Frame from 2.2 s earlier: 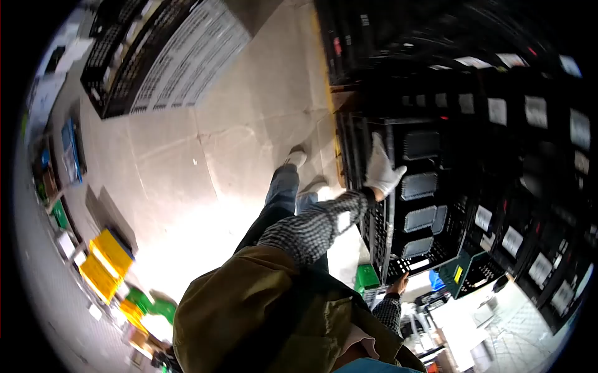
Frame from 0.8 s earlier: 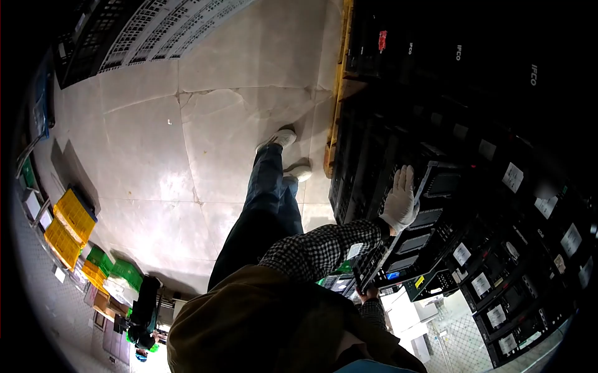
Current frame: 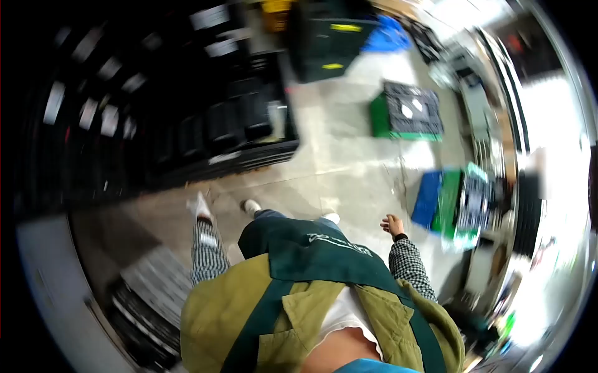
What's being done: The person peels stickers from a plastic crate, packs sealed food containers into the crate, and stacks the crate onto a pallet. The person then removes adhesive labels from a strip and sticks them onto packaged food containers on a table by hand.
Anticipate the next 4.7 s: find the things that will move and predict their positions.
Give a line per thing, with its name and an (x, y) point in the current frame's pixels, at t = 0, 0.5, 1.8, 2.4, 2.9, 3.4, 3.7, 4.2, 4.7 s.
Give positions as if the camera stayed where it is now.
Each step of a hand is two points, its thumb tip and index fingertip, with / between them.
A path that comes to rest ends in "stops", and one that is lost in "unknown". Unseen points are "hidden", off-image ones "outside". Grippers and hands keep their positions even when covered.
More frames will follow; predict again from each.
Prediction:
black folding crate with red latches: (473, 202) (473, 202) (482, 192) (477, 192) (481, 194) (480, 197) (486, 194) (462, 121) (462, 121)
left hand: (198, 189)/(192, 196) (420, 175)/(419, 172) (467, 187)/(471, 177) (474, 200)/(475, 196) (467, 200)/(466, 199) (469, 203)/(469, 199) (474, 188)/(475, 186) (416, 123)/(414, 114) (415, 121)/(414, 119)
right hand: (388, 214)/(385, 214) (414, 272)/(411, 272) (479, 212)/(480, 215) (476, 203)/(479, 202) (492, 211)/(496, 210) (494, 210)/(493, 203) (492, 194)/(494, 190) (466, 125)/(466, 122) (416, 96)/(413, 100)

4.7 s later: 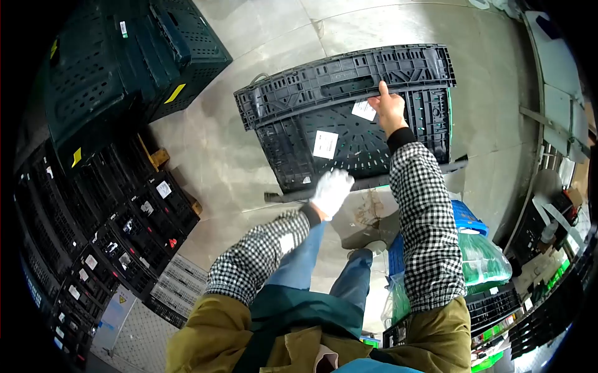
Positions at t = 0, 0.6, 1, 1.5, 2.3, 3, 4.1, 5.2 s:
black folding crate with radial slots: (350, 123) (349, 126) (353, 124) (355, 125) (345, 123) (344, 124) (338, 128) (333, 130)
white sticker: (363, 110) (363, 110) (363, 110) (363, 110) (360, 99) (361, 100) (326, 136) (315, 146)
left hand: (346, 190)/(348, 181) (352, 194)/(347, 187) (312, 145)/(291, 139) (264, 156)/(262, 132) (353, 214)/(337, 181) (341, 215)/(343, 188) (340, 199)/(347, 198) (340, 204)/(343, 201)
right hand: (381, 80)/(375, 92) (400, 86)/(410, 89) (427, 130)/(436, 125) (445, 125)/(436, 101) (362, 104)/(374, 96) (368, 101)/(370, 101) (321, 144)/(330, 141) (317, 150)/(322, 139)

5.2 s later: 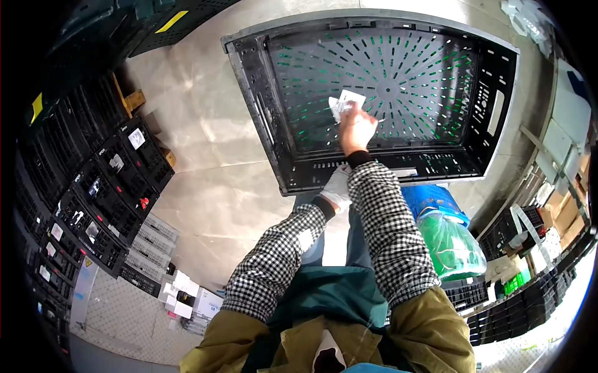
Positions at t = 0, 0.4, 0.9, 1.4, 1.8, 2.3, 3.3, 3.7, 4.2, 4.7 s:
black folding crate with radial slots: (374, 98) (374, 97) (374, 97) (373, 97) (377, 92) (379, 94) (378, 97) (402, 96) stops
white sticker: (352, 101) (347, 106) (346, 106) (346, 104) (346, 104) (301, 156) (453, 137) (481, 228) hidden hidden
left hand: (363, 179)/(363, 175) (361, 185)/(365, 165) (358, 187)/(364, 169) (359, 184)/(366, 165) (359, 185)/(366, 166) (360, 182)/(365, 168) (349, 180)/(354, 153) (409, 270)/(416, 255) (406, 255)/(404, 240) (416, 260)/(419, 247)
right hand: (343, 113)/(351, 103) (359, 101)/(364, 97) (359, 105)/(358, 100) (363, 100)/(360, 95) (361, 101)/(360, 94) (312, 155)/(308, 147) (451, 152)/(458, 142) (479, 235)/(485, 232) (470, 223)/(469, 223) (451, 209)/(447, 208)

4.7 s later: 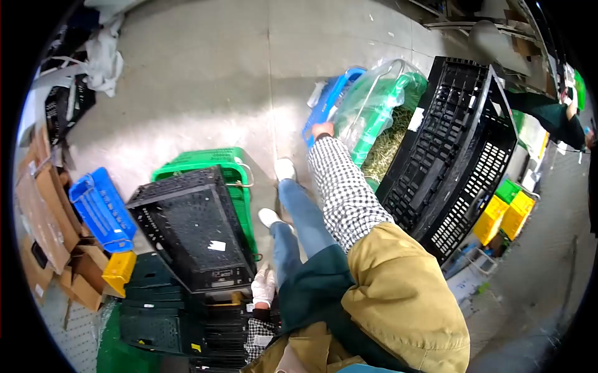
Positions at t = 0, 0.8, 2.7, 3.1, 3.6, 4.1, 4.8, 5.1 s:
black folding crate with red latches: (453, 154) (430, 173) stops
pair of sealed bean sprout containers: hidden hidden hidden hidden (588, 218) (569, 219) hidden hidden
left hand: (271, 272)/(266, 263) (219, 271)/(214, 254) unknown
right hand: (315, 124)/(318, 126) (432, 179)/(438, 171) unknown

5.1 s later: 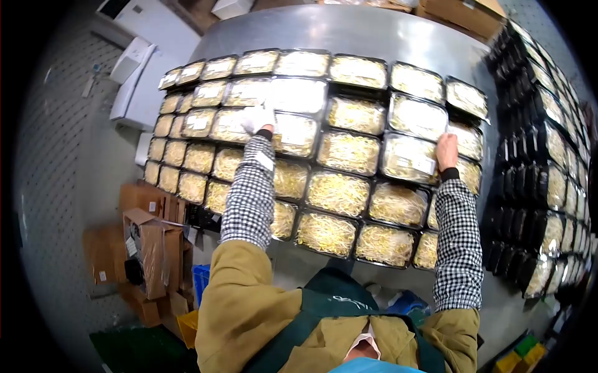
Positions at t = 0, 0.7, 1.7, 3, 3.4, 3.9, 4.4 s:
pair of sealed bean sprout containers: (414, 137) outside outside hidden hidden hidden hidden
pair of sealed bean sprout containers: (295, 114) (394, 233) (458, 361) hidden hidden hidden hidden
pair of sealed bean sprout containers: (466, 98) hidden hidden (463, 116) (414, 100) (446, 127) outside
pair of sealed bean sprout containers: (303, 63) (303, 63) (303, 63) (303, 63) (296, 75) (356, 89) (341, 85)
left hand: (269, 98)/(257, 110) (413, 202)/(397, 202) (444, 363)/(449, 363) (279, 83)/(282, 88) (283, 84)/(283, 82) (321, 79)/(318, 76) (329, 62)/(316, 58)
right hand: (443, 132)/(446, 137) outside (444, 369)/(446, 370) (465, 136)/(464, 130) (428, 116)/(439, 110) (477, 132)/(478, 136) outside

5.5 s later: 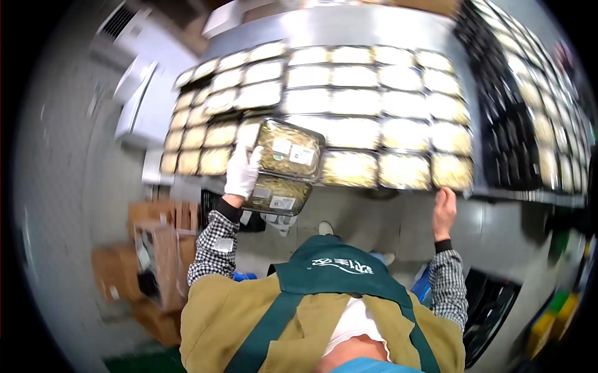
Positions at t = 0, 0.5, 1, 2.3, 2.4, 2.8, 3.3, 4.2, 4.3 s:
pair of sealed bean sprout containers: (280, 170) (228, 266) (305, 364) (329, 345) (329, 345) (329, 345) hidden hidden hidden
pair of sealed bean sprout containers: (265, 62) (277, 88) (276, 85) (324, 325) (324, 325) (324, 325) hidden hidden hidden
pair of sealed bean sprout containers: (240, 99) (240, 99) (240, 99) (240, 99) (240, 99) (240, 99) (240, 99) (169, 166) (179, 195)
pair of sealed bean sprout containers: hidden hidden hidden hidden hidden (270, 59) (270, 59) (243, 75) (248, 73)
left hand: (268, 147)/(261, 144) (218, 277)/(217, 281) outside (341, 328)/(335, 330) (345, 320)/(339, 322) (290, 290)/(284, 291) (206, 119)/(198, 113) (153, 173)/(153, 175) (163, 202)/(162, 204)
right hand: (438, 189)/(437, 186) (291, 84)/(294, 82) (266, 75)/(272, 67) (324, 314)/(321, 313) (312, 305)/(309, 304) (256, 151)/(257, 147) (290, 54)/(297, 59) (251, 64)/(257, 69) (260, 67)/(263, 67)

